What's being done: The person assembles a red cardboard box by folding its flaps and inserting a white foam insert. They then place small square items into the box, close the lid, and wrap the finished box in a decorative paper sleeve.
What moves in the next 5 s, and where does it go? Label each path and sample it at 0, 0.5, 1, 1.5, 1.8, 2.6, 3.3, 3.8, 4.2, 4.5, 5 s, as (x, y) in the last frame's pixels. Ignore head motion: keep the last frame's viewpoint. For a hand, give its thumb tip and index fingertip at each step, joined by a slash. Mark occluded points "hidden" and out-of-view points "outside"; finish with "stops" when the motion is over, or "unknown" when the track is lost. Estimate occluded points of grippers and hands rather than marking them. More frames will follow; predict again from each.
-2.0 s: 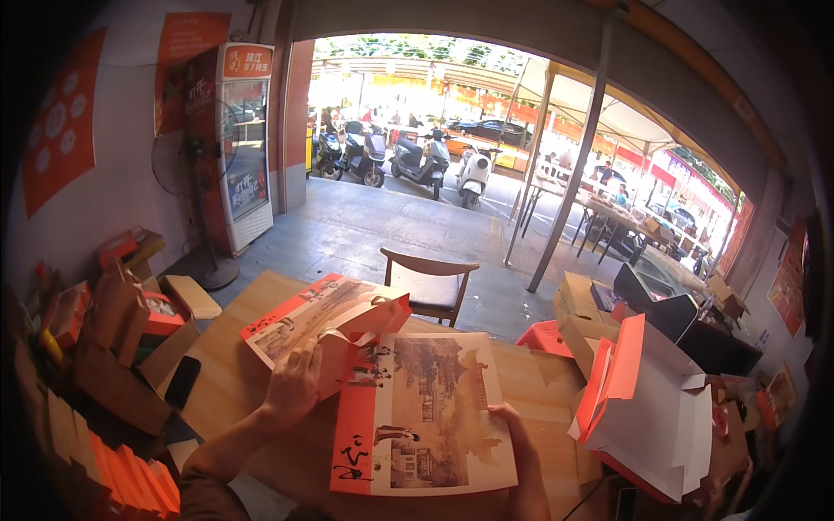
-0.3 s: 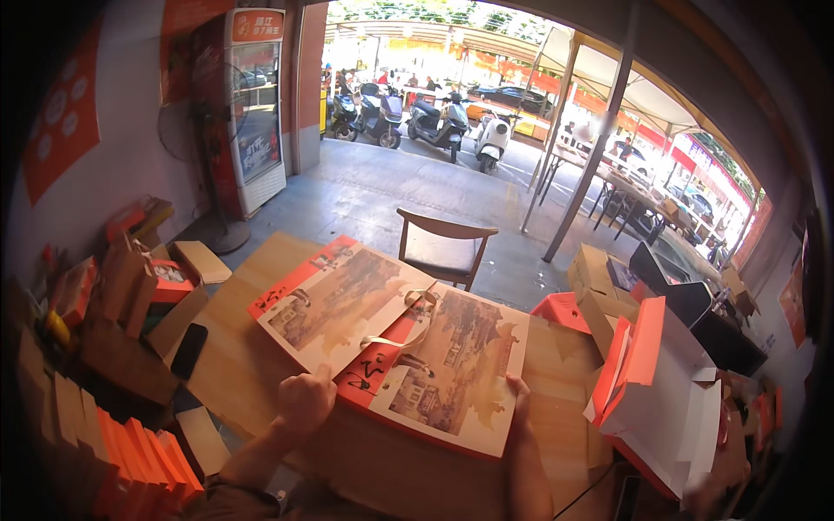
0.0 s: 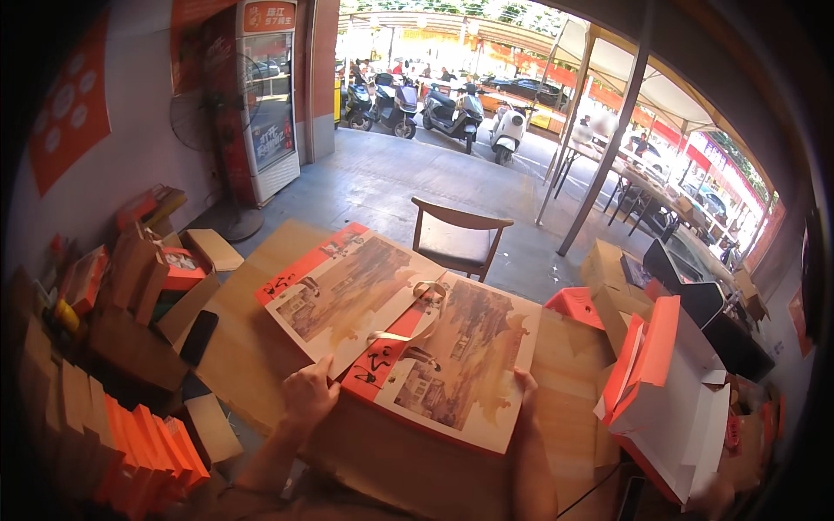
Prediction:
red and beige illustrated gift box: (448, 361) (448, 362) (447, 360) (462, 355) (468, 357) (493, 361) (499, 364) (497, 366) (488, 372) (495, 368) (476, 374)
illustrated paper gift bag with ribbon handles: (349, 298) (341, 301) (344, 305) (358, 313) (365, 312) (388, 319) (394, 334) (400, 337) (381, 340) (389, 342) (374, 364)
left hand: (337, 381)/(329, 358) (340, 395)/(337, 370) (267, 290)/(256, 274) (283, 317)/(292, 304) (281, 310)/(294, 294) (286, 308)/(306, 315) (291, 305)/(316, 310) (297, 304)/(322, 309) (287, 303)/(311, 308) (298, 303)/(317, 306) (335, 264)/(335, 251)
right hand: (517, 371)/(500, 369) (519, 368)/(499, 369) (514, 369)/(499, 365) (518, 372)/(501, 367) (519, 370)/(498, 371) (520, 368)/(511, 355) (522, 360)/(506, 344) (514, 363)/(499, 347) (502, 365)/(496, 349) (498, 369)/(491, 353) (480, 375)/(470, 360)

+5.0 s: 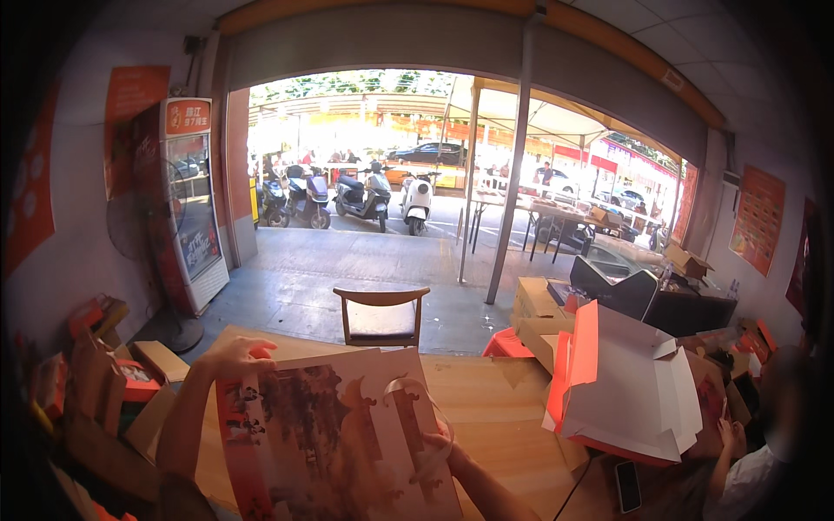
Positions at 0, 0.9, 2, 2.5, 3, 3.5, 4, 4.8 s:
red and beige illustrated gift box: (420, 430) (445, 422) hidden hidden hidden hidden (405, 371) (401, 359)
illustrated paper gift bag with ribbon handles: (326, 440) (334, 431) (377, 421) (362, 428) (355, 418) (411, 368) (403, 412) (387, 406)
left hand: (272, 361)/(270, 351) (278, 313)/(283, 301) (293, 378)/(315, 382) (301, 383)/(322, 387) (274, 386)/(293, 383) (302, 420)/(312, 396) (317, 433)/(314, 395) (286, 422)/(287, 410)
right hand: (422, 429)/(412, 419) (441, 438)/(425, 412) (470, 398)/(443, 383) (459, 406)/(448, 393) (452, 438)/(457, 455) (493, 402)/(502, 377) (494, 423)/(504, 382) (401, 489)/(406, 472)

